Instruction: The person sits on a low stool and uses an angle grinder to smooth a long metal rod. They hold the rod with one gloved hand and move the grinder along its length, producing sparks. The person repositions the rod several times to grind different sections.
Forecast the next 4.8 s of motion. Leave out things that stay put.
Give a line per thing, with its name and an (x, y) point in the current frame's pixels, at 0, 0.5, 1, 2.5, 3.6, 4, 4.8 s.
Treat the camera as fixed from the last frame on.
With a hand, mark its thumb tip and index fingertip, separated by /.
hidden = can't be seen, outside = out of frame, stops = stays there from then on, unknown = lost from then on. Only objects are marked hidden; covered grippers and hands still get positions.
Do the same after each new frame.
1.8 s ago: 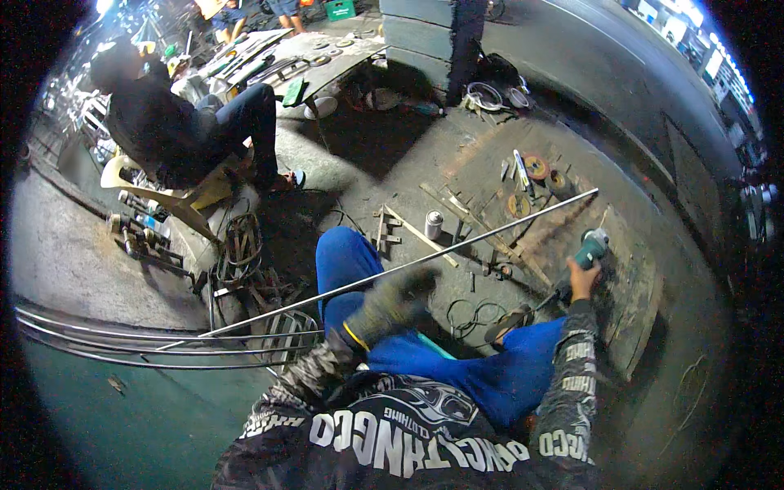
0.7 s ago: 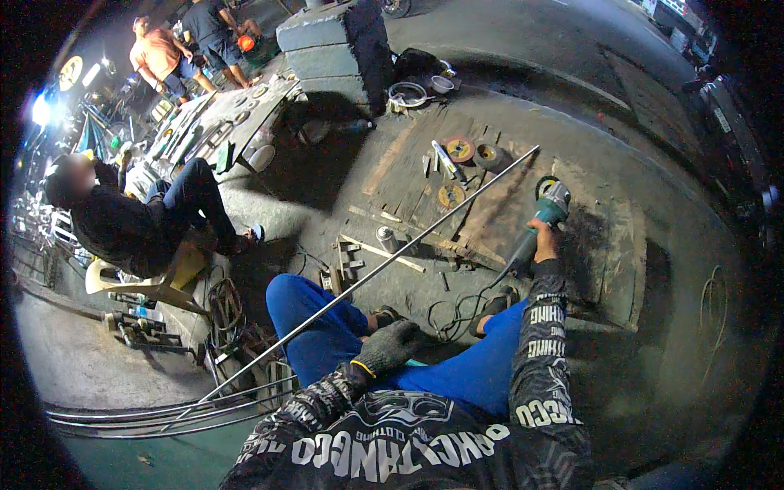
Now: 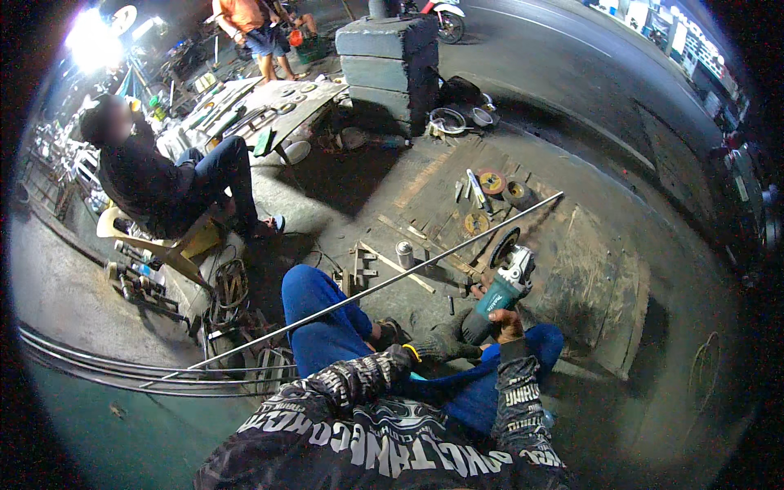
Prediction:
teal angle grinder: (500, 294) (518, 283) (515, 286) (509, 281) (502, 277) stops
left hand: (479, 350)/(476, 310) (487, 334)/(475, 298) (490, 339)/(481, 302) (487, 340)/(468, 303) (488, 338)/(473, 310) (487, 331)/(474, 308) (485, 330)/(473, 301)
right hand: (495, 317)/(491, 276) (510, 299)/(508, 291) (510, 304)/(505, 283) (504, 299)/(500, 287) (502, 291)/(499, 293) (506, 287)/(503, 288) (503, 280)/(495, 279)

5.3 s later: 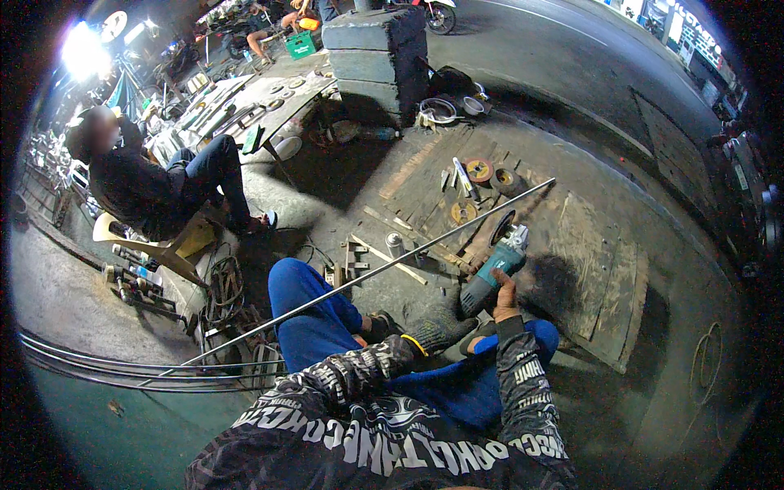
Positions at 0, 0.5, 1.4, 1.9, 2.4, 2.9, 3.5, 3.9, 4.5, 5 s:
teal angle grinder: (500, 263) (502, 264) (505, 265) (509, 259) (509, 260) (514, 265) (519, 264) (549, 255) (546, 263) (529, 266)
long metal rod: (363, 278) (363, 278) (363, 278) (363, 278) (363, 278) (363, 278) (387, 257) (402, 239) (395, 254) (390, 254)
left hand: (472, 322)/(464, 294) (471, 320)/(462, 289) (466, 318)/(464, 283) (469, 315)/(474, 286) (471, 317)/(474, 291) (424, 304)/(430, 272) (367, 284)/(372, 276) (353, 254)/(353, 258) (362, 262)/(356, 265) (359, 261)/(356, 263)
right hand: (497, 269)/(489, 267) (504, 270)/(496, 267) (503, 273)/(490, 257) (504, 268)/(495, 269) (506, 269)/(498, 269) (513, 265)/(510, 266) (517, 272)/(517, 264) (543, 252)/(535, 251) (535, 263)/(533, 261) (514, 272)/(521, 270)

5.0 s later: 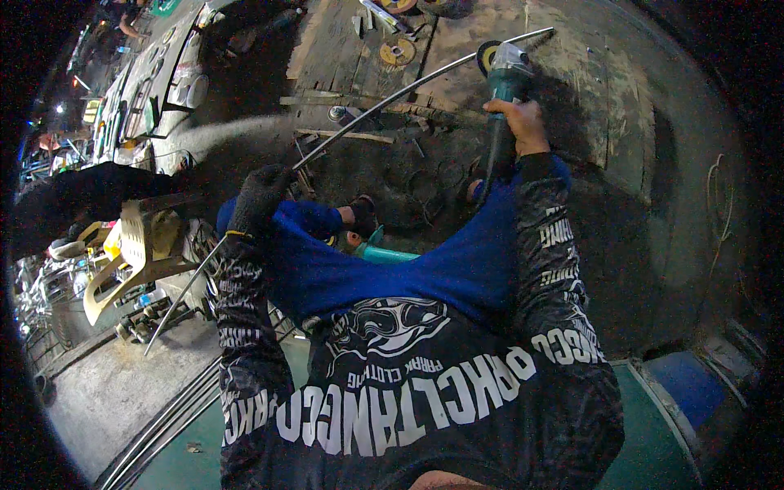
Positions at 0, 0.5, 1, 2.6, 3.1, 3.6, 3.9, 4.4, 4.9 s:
teal angle grinder: (506, 96) (505, 94) (505, 96) (404, 120) (390, 122) (451, 97) (507, 75) (548, 41) (561, 29)
long metal rod: (326, 143) (314, 156) (320, 164) hidden hidden hidden (360, 131) (373, 124) (385, 120)
left hand: (290, 172)/(291, 175) (286, 189)/(285, 181) (282, 204)/(282, 193) unknown
right hand: (488, 106)/(497, 102) (488, 107)/(494, 105) (484, 105)/(493, 102) (398, 156)/(420, 122) (389, 159)/(404, 123) (441, 122)/(469, 108) (494, 89)/(501, 90) (538, 45)/(540, 47) (550, 23)/(551, 27)

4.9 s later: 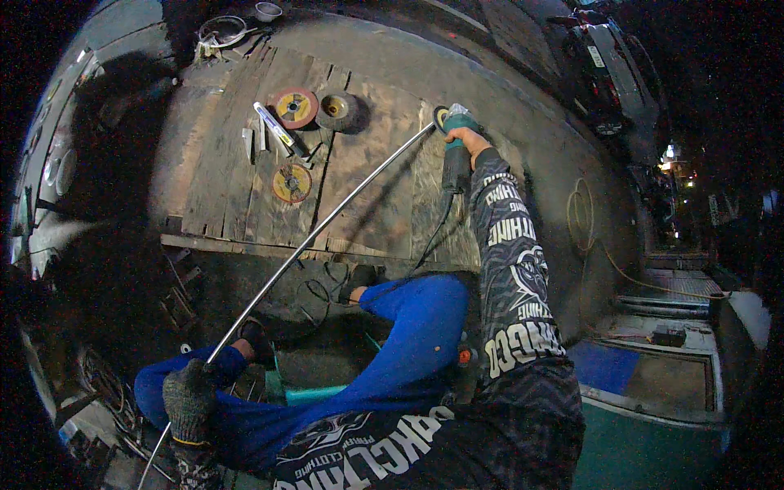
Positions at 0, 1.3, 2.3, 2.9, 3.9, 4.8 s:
teal angle grinder: (458, 138) (425, 183) (350, 262) (315, 285) (287, 321) (273, 340)
long metal rod: (281, 272) (246, 326) (239, 332) (235, 343) (229, 347) (226, 351)
right hand: (448, 133)/(447, 136) (413, 189)/(412, 188) (338, 284)/(346, 275) (314, 313)/(323, 299) (284, 354)/(300, 324) (279, 372)/(291, 344)

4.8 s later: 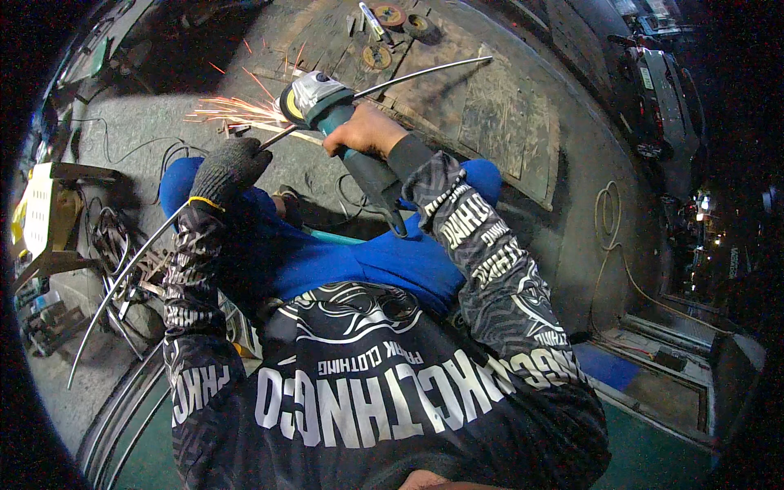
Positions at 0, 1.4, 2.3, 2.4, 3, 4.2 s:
teal angle grinder: (337, 122) (456, 84) (510, 64) (512, 63) (488, 69) (365, 104)
long metal rod: (283, 134) (302, 125) (332, 123) (335, 124) (294, 132) (274, 138)
left hand: (263, 156)/(259, 154) (262, 167)/(255, 161) (241, 175)/(237, 173) (245, 175)/(242, 171) (248, 162)/(240, 165) (259, 155)/(252, 156)
right hand: (330, 152)/(348, 139) (445, 93)/(445, 97) (501, 65)/(498, 66) (503, 63)/(502, 64) (478, 67)/(477, 70) (357, 131)/(370, 124)

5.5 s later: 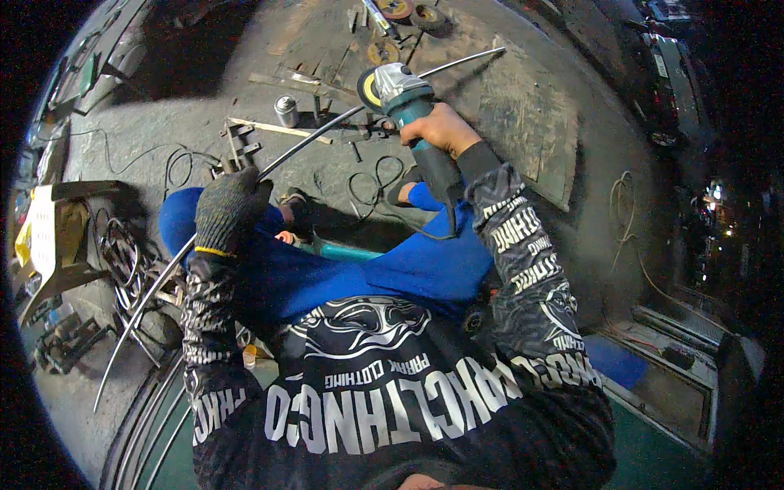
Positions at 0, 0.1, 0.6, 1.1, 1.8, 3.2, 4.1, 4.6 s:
teal angle grinder: (412, 114) (425, 109) (483, 78) (516, 55) (515, 58) (382, 121) (358, 136) (399, 122)
long metal rod: (294, 149) (298, 147) (318, 136) (339, 127) (321, 134) (286, 149) (279, 154) (286, 153)
left hand: (268, 186)/(255, 191) (267, 186)/(255, 189) (257, 185)/(251, 182) (249, 187)/(245, 184) (257, 177)/(249, 179) (273, 169)/(261, 173) stops
right hand: (401, 136)/(416, 132) (410, 133)/(421, 128) (474, 83)/(468, 86) (505, 53)/(505, 56) (504, 57)/(505, 60) (366, 142)/(374, 134) (347, 165)/(364, 148) (390, 143)/(389, 141)

